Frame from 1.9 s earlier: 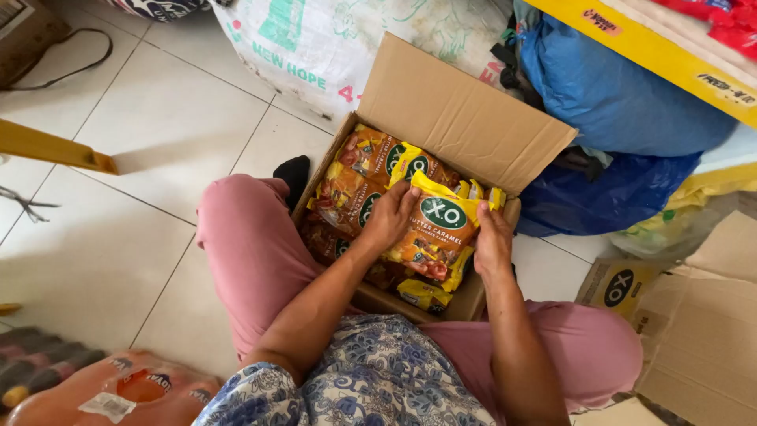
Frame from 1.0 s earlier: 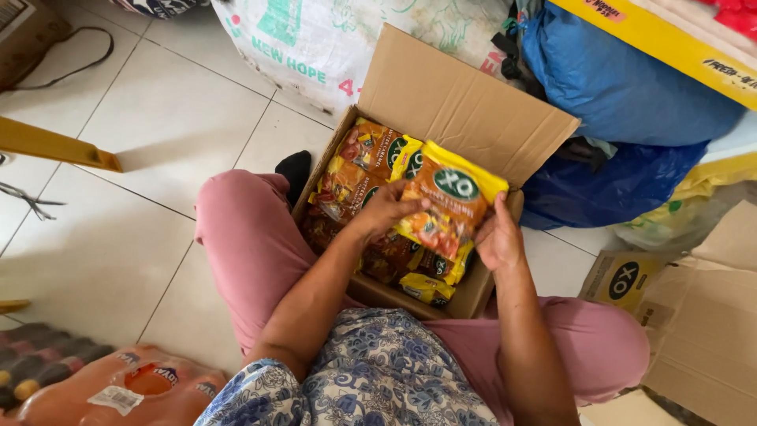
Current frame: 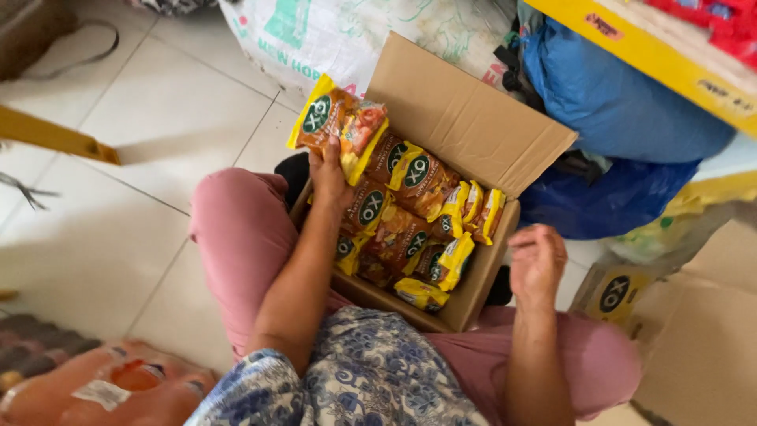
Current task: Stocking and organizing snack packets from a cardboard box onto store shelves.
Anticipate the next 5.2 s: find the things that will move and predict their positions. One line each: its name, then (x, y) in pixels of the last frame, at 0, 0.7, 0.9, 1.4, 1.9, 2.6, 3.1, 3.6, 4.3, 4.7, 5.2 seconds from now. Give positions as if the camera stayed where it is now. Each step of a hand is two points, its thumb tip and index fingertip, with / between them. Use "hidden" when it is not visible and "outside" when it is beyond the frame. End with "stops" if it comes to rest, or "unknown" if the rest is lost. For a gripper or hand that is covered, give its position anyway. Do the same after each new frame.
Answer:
yellow and brown X.O butter caramel candy packet: (339, 125) (423, 180) (430, 186) (443, 187) (433, 193) (481, 99) outside outside outside outside outside
left hand: (333, 138)/(330, 132) (408, 190)/(406, 177) (414, 196)/(414, 181) (423, 215)/(421, 175) (419, 216)/(402, 172) (450, 138)/(440, 69) outside outside outside outside (496, 76)/(498, 61)
right hand: (529, 234)/(527, 233) (437, 235)/(452, 206) (444, 225)/(442, 210) (455, 218)/(450, 202) (467, 210)/(444, 204) (494, 140)/(499, 123) outside outside outside unknown

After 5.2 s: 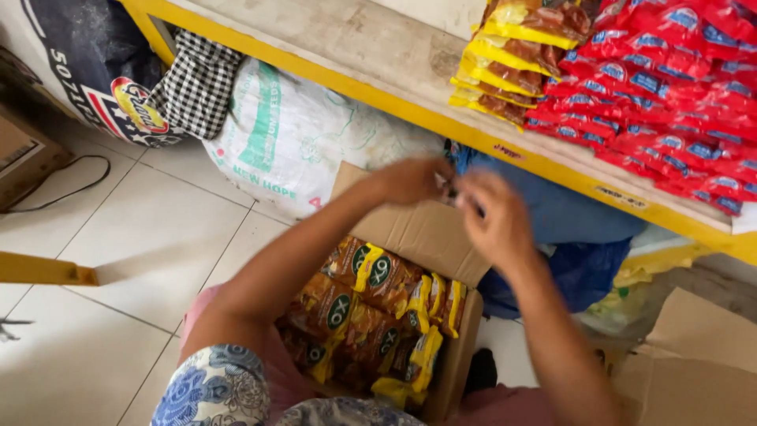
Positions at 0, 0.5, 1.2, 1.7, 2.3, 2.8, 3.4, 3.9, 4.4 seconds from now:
yellow and brown X.O butter caramel candy packet: (415, 357) (415, 357) (427, 342) (422, 343) (433, 336) (436, 341) (429, 338) (408, 310) (426, 312)
left hand: (447, 195)/(449, 180) (397, 345)/(407, 330) (396, 384)/(400, 372) (413, 386)/(406, 345) (421, 345)/(420, 318) (418, 353)/(422, 325) (413, 307)/(413, 307) (390, 285)/(383, 285) (406, 318)/(407, 292)
right hand: (463, 201)/(462, 183) (426, 338)/(428, 327) (440, 363)/(426, 357) (425, 352)/(424, 351) (460, 316)/(453, 310) (462, 315)/(461, 314) (460, 316)/(455, 309) (404, 345)/(418, 310) (424, 333)/(425, 311)

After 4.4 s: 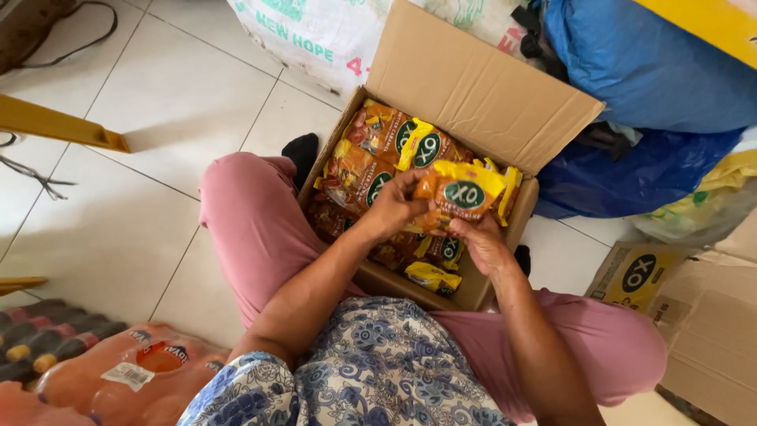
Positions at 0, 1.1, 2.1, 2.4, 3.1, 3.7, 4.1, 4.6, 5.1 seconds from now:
yellow and brown X.O butter caramel candy packet: (457, 199) (461, 200) (488, 72) outside outside outside outside outside outside
left hand: (433, 205)/(435, 177) (440, 213)/(431, 179) (460, 113)/(449, 58) outside outside outside outside outside outside
right hand: (453, 221)/(453, 199) (474, 198)/(470, 185) (519, 130)/(529, 99) (582, 35)/outside outside outside outside outside outside

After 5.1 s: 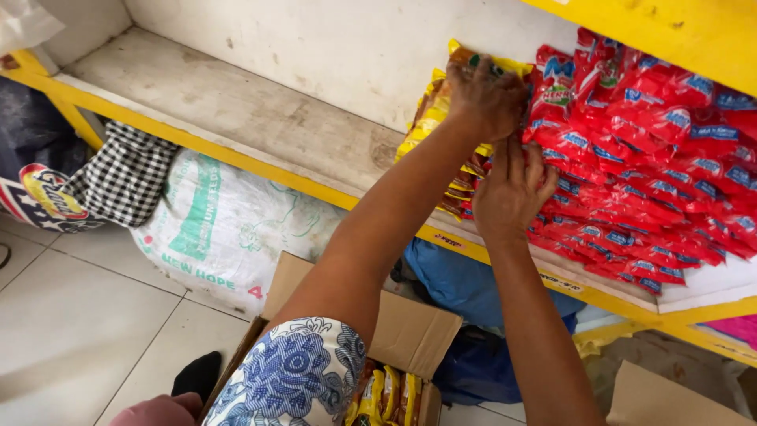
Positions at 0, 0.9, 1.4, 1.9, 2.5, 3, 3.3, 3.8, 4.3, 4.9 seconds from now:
yellow and brown X.O butter caramel candy packet: (487, 83) (492, 100) stops
yellow and brown X.O butter caramel candy packet: hidden hidden hidden hidden hidden hidden hidden outside (383, 407) (369, 391)
left hand: (522, 110)/(527, 83) (642, 108)/(630, 40) (548, 229)/(556, 194) (372, 381)/(380, 357) outside outside outside outside (367, 416)/(373, 383) (356, 352)/(361, 358)
right hand: (491, 174)/(503, 137) (649, 62)/(719, 35) (626, 89)/(672, 53) (485, 308)/(491, 290) (377, 407)/(381, 410) (373, 389)/(376, 399) (373, 398)/(374, 399) (374, 404)/(370, 406) (387, 416)/(390, 399) (430, 384)/(422, 353)

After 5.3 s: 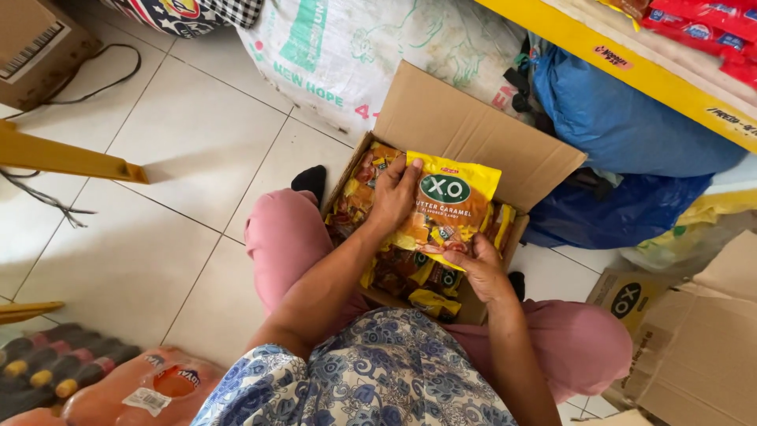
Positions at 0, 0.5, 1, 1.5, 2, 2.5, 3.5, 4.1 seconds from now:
yellow and brown X.O butter caramel candy packet: (442, 207) (480, 204) (475, 205) (468, 207) (474, 208) (476, 224) (474, 141) (548, 38)
left hand: (418, 162)/(425, 166) (442, 193)/(440, 189) (438, 221)/(439, 197) (443, 234)/(449, 202) (441, 235)/(452, 189) (446, 243)/(461, 205) (458, 145)/(459, 127) (499, 84)/(501, 27)
right hand: (448, 253)/(453, 230) (484, 239)/(483, 227) (475, 252)/(485, 223) (473, 263)/(480, 223) (490, 242)/(489, 216) (489, 239)/(498, 217) (498, 192)/(500, 176) (581, 110)/(586, 75)

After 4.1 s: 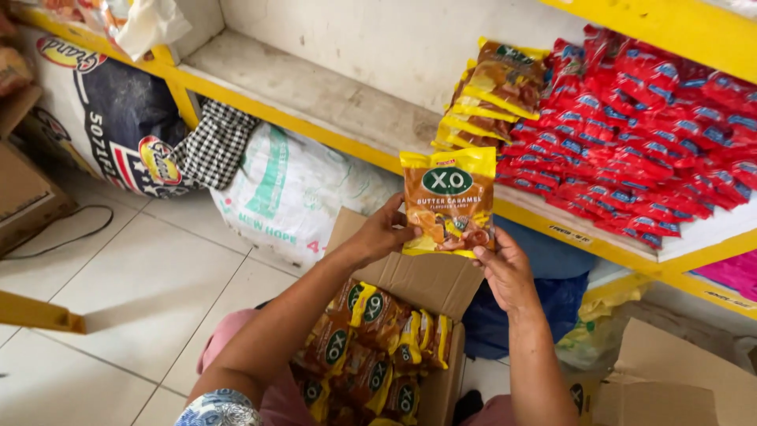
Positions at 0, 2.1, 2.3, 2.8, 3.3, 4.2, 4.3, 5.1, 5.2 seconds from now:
yellow and brown X.O butter caramel candy packet: (363, 373) (363, 373) (363, 373) (363, 373) (366, 363) (353, 340) (365, 335) (409, 329) (407, 332)
left hand: (420, 231)/(417, 195) (501, 147)/(496, 149) (448, 202)/(448, 185) (384, 353)/(388, 340) (359, 418)/(350, 412) (368, 410)/(366, 399) (366, 402)/(360, 395) (380, 348)/(384, 336) (379, 356)/(385, 328)
right hand: (479, 248)/(479, 225) (526, 149)/(531, 133) (495, 214)/(498, 194) (411, 333)/(408, 325) (354, 351)/(352, 352) (376, 345)/(382, 336) (392, 344)/(397, 331) (450, 320)/(438, 310) (450, 318)/(444, 310)

